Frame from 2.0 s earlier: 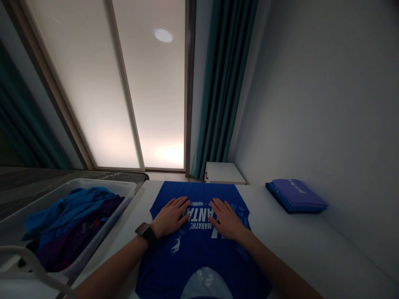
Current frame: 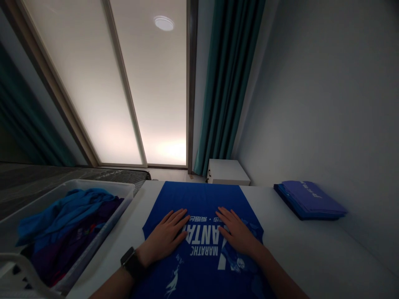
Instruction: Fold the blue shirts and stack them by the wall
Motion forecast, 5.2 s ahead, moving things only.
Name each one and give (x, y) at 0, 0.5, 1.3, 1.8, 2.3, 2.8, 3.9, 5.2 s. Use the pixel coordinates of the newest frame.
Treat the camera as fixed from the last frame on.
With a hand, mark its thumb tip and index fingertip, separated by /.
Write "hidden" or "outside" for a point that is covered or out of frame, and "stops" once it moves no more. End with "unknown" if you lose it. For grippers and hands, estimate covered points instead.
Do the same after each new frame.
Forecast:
left hand: (186, 233)/(192, 216) (185, 226)/(190, 211) (166, 181)/(167, 182) (168, 179)/(169, 181) (181, 195)/(181, 197) (188, 200)/(189, 204) (198, 206)/(199, 209) (197, 206)/(199, 209)

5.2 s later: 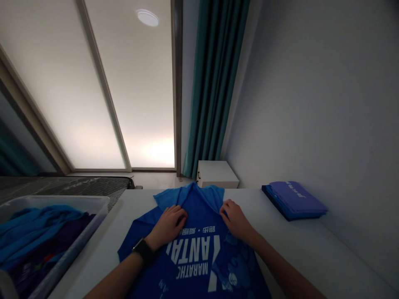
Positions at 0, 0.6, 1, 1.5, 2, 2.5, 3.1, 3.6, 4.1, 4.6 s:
blue sleeveless marathon shirt: (197, 237) (195, 239) (194, 238) (194, 239) (194, 247) (192, 254) (193, 248) (192, 251) (191, 250) (194, 251)
left hand: (184, 217)/(187, 221) (150, 194)/(150, 195) (158, 194)/(157, 195) (175, 237)/(179, 220) (171, 275)/(180, 245) (168, 271)/(177, 244) (155, 192)/(153, 193) (157, 197)/(158, 195) (181, 200)/(184, 198) (188, 210)/(190, 210)
right hand: (223, 212)/(221, 215) (219, 218)/(215, 214) (219, 218)/(215, 214) (217, 228)/(213, 218) (210, 275)/(204, 245) (211, 276)/(204, 248) (202, 241)/(195, 233) (203, 241)/(195, 233) (203, 241)/(195, 233) (205, 232)/(197, 220)

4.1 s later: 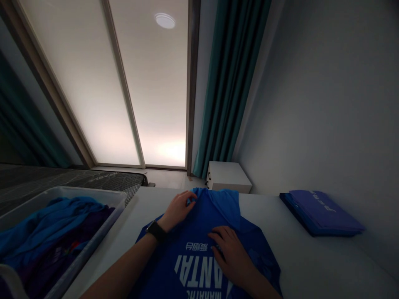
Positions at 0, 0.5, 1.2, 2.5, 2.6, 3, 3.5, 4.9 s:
left hand: (193, 201)/(196, 200) (200, 212)/(202, 213) (199, 213)/(202, 213) (169, 166)/(171, 165) (170, 163)/(171, 160) (168, 165)/(167, 163) (165, 185)/(163, 191) (159, 204)/(164, 199)
right hand: (215, 248)/(207, 237) (218, 238)/(210, 224) (235, 192)/(237, 192) (246, 180)/(243, 179) (248, 174)/(246, 172) (247, 172)/(243, 171) (247, 193)/(244, 198) (248, 205)/(245, 207)

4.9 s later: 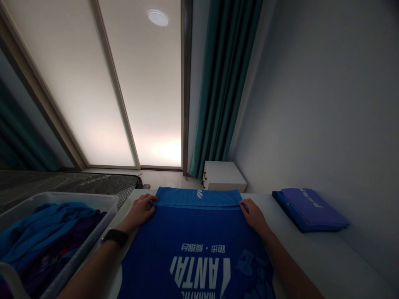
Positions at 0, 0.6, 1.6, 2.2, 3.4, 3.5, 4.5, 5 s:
left hand: (153, 206)/(158, 201) (155, 207)/(159, 203) (153, 203)/(154, 206) (154, 203)/(152, 208) (159, 187)/(158, 187) (161, 182)/(159, 183) (149, 203)/(152, 203) (150, 209)/(152, 209)
right hand: (241, 204)/(239, 206) (241, 206)/(241, 207) (241, 207)/(241, 208) (244, 210)/(243, 211) (241, 186)/(238, 186) (240, 183)/(238, 182) (249, 209)/(246, 209) (249, 218)/(246, 217)

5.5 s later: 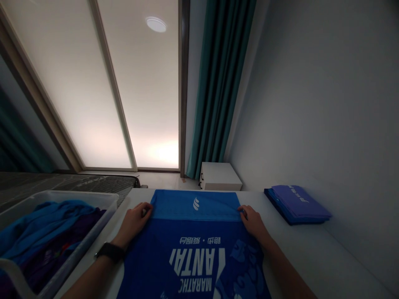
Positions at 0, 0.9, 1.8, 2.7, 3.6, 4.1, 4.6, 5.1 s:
left hand: (152, 210)/(152, 210) (149, 207)/(151, 208) (145, 216)/(147, 218) (146, 215)/(146, 218) (148, 214)/(147, 219) (149, 214)/(149, 215) stops
right hand: (242, 213)/(238, 212) (243, 211)/(236, 207) (242, 218)/(238, 218) (242, 217)/(239, 219) (247, 218)/(241, 221) (242, 212)/(239, 208) (243, 212)/(238, 208) (209, 215)/(205, 212)

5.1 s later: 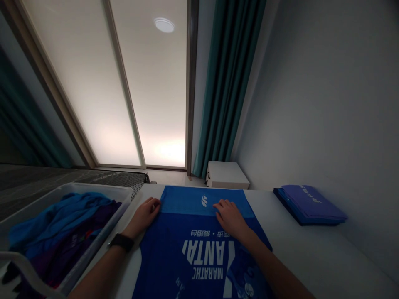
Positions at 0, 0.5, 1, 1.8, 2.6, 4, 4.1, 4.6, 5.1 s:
left hand: (160, 205)/(161, 207) (152, 202)/(156, 201) (151, 202)/(155, 199) (154, 200)/(158, 199) (153, 198)/(156, 195) (166, 186)/(167, 186) (166, 186)/(167, 186) (165, 186)/(166, 187) (163, 195)/(166, 188)
right hand: (218, 211)/(213, 208) (164, 211)/(160, 212) (159, 211)/(155, 211) (165, 207)/(160, 210) (169, 200)/(168, 201) (161, 215)/(155, 213) (161, 216)/(155, 214) (158, 225)/(153, 215) (162, 222)/(159, 216)

